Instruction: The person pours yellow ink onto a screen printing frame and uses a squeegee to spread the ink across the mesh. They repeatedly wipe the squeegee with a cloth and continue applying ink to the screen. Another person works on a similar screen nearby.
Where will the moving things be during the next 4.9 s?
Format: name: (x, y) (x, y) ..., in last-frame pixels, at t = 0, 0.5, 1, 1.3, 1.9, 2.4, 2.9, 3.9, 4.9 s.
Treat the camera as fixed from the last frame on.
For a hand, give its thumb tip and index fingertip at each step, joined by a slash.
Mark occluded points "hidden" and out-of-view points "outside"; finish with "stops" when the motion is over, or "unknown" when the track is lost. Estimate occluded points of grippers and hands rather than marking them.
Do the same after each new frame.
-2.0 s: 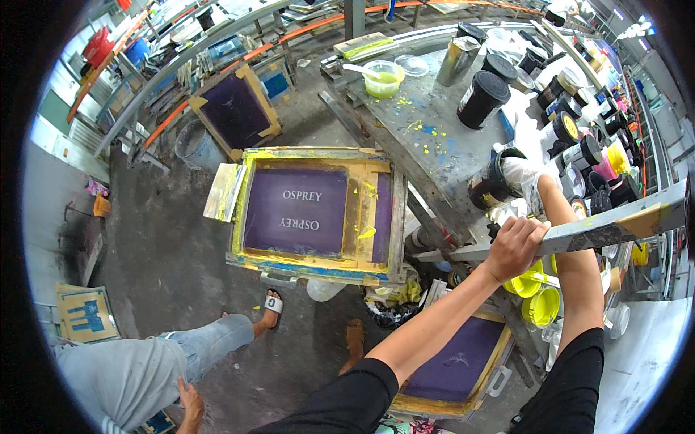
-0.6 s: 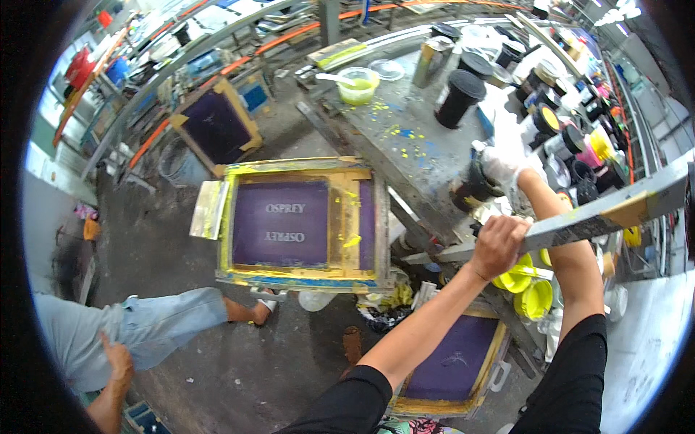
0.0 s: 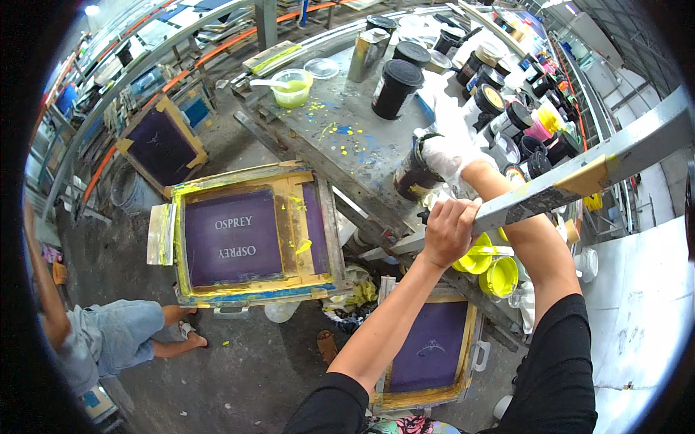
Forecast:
pale yellow wiping cloth: hidden hidden hidden hidden hidden (514, 265) (434, 360) (422, 380) (401, 369)
left hand: (481, 221)/(477, 204) (487, 222)/(476, 203) (484, 218)/(477, 200) (486, 218)/(479, 199) (481, 218)/(473, 199) (410, 287)/(379, 273) (370, 370)/(358, 361) (362, 373)/(351, 365) (366, 371)/(358, 365)
right hand: (430, 131)/(441, 103) (434, 140)/(434, 122) (446, 138)/(441, 134) (443, 139)/(438, 136) (425, 140)/(422, 143) (524, 270)/(509, 263) (448, 361)/(454, 346) (418, 371)/(419, 366) (414, 361)/(413, 355)

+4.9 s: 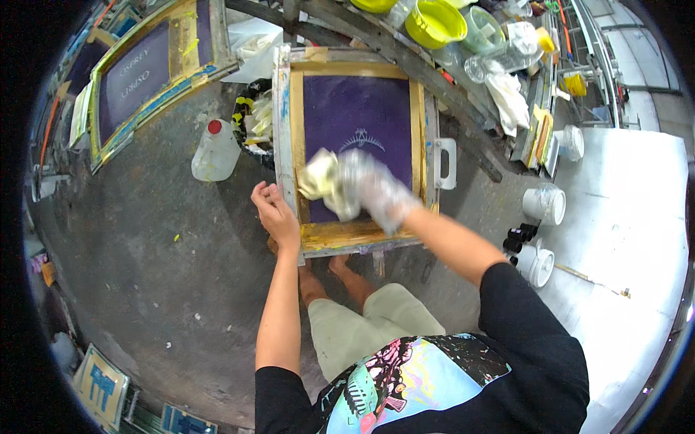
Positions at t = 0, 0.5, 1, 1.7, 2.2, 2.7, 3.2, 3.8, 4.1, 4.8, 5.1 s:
pale yellow wiping cloth: (324, 182) (318, 169) (323, 216) (339, 128) (398, 142) (424, 158) (392, 144) (379, 144) (398, 149) (387, 135) (365, 158)
small pale yellow cloth: hidden hidden hidden hidden hidden hidden (343, 152) (206, 171) (213, 193) hidden hidden
left hand: (272, 188)/(265, 184) (270, 190)/(264, 186) (261, 189)/(261, 186) (262, 192)/(258, 189) (270, 190)/(260, 187) (407, 176)/(395, 164) (325, 136)/(320, 135) (189, 172)/(181, 160) (200, 196)/(203, 190) unknown
right hand: (340, 168)/(338, 160) (334, 166)/(333, 156) (348, 221)/(340, 223) (349, 140)/(346, 134) (426, 143)/(424, 134) (452, 146)/(436, 140) (399, 174)/(406, 151) (380, 155)/(380, 150) (402, 142)/(400, 132) (386, 137)/(391, 122) (364, 162)/(360, 151)

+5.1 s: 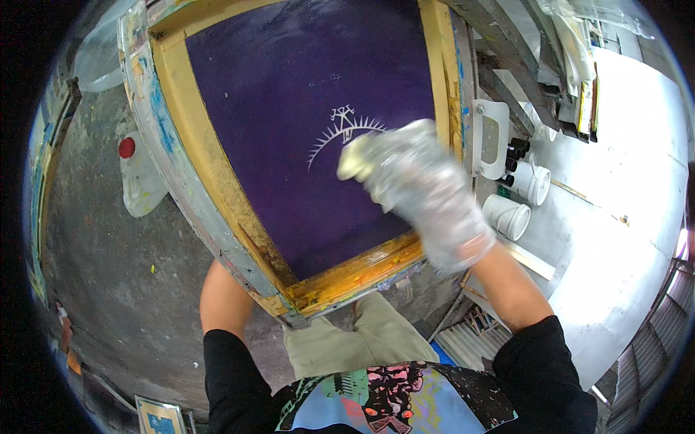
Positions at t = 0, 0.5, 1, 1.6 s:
pale yellow wiping cloth: (361, 159) (355, 93) (394, 172) (345, 142)
left hand: (249, 178)/(275, 171) (247, 180)/(276, 173) (242, 183)/(271, 175) (235, 186)/(268, 177)
right hand: (358, 165)/(349, 152) (374, 114)/(371, 101) (387, 161)/(386, 143) (354, 139)/(351, 125)

